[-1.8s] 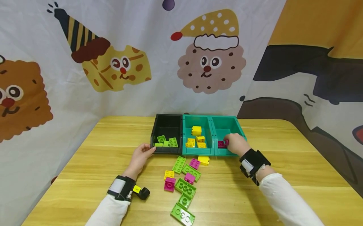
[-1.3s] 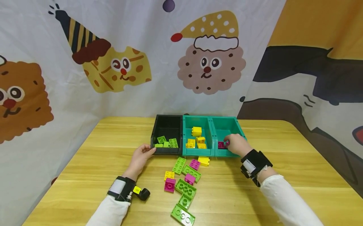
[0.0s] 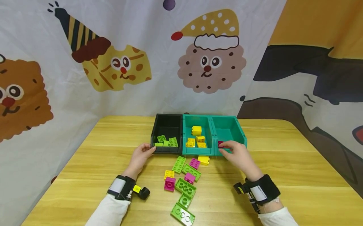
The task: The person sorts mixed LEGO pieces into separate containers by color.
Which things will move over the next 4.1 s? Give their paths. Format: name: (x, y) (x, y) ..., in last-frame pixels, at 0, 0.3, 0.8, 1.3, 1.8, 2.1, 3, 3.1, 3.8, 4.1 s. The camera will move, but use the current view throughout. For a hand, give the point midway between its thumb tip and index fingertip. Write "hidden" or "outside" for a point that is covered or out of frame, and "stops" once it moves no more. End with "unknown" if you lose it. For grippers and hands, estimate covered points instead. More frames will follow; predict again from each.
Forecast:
magenta square brick: (195, 164) (195, 164) (195, 164) (195, 164) (193, 163) (198, 168) (201, 169) (200, 168) (207, 153) (220, 138)
right hand: (222, 149) (219, 151) (208, 157) (192, 175) (194, 176) (197, 173) (200, 173) (200, 171) (207, 156) (220, 139)

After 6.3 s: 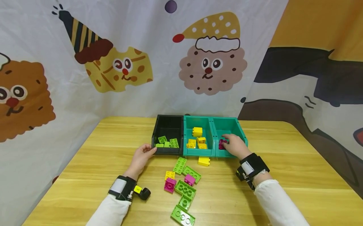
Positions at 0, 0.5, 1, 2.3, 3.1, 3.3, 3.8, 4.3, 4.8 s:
right hand: (224, 140) (226, 142) (227, 146) (195, 171) (182, 205) (182, 205) (177, 212) stops

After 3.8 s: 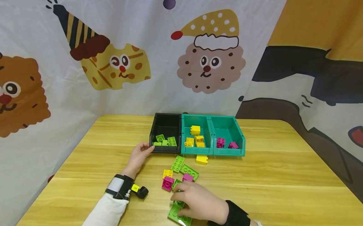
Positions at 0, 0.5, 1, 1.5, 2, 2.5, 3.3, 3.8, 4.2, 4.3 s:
small green square plate: (179, 204) (179, 204) (180, 204) (180, 197) (190, 171) (199, 152) (172, 141) (170, 142) hidden hidden
right hand: (175, 211) (177, 211) (177, 211) (177, 202) (190, 175) (197, 154) (172, 143) stops

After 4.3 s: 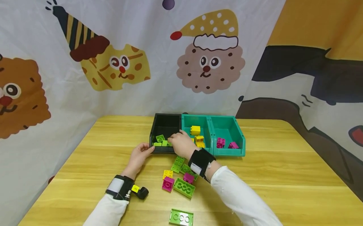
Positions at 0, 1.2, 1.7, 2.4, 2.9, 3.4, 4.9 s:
yellow square brick: (202, 160) (202, 160) (202, 160) (200, 159) (202, 161) (203, 166) (213, 160)
right hand: (172, 144) (199, 143) (204, 160) (201, 171) (203, 173) (204, 171) (212, 163)

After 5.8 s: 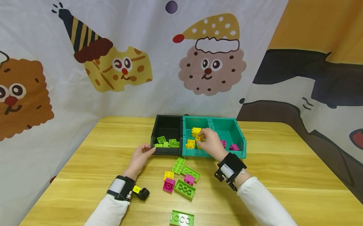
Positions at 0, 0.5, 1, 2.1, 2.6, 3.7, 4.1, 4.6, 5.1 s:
yellow square brick: (200, 138) (196, 140) (190, 139) stops
long green plate: (182, 219) (182, 219) (182, 219) (182, 219) (182, 219) (181, 217) (178, 217) (177, 217) (178, 211)
right hand: (199, 141) (194, 146) (192, 148) (204, 158) (198, 169) outside outside outside (177, 217)

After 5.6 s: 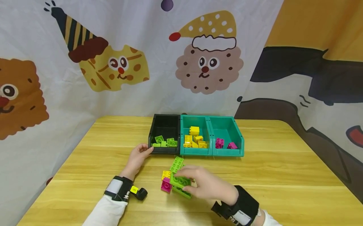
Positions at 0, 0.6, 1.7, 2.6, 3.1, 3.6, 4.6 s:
long green plate: (180, 181) (172, 144) (166, 144) (163, 138) stops
right hand: (178, 184) (172, 148) (167, 149) (164, 144) (187, 139) (226, 144) (243, 149)

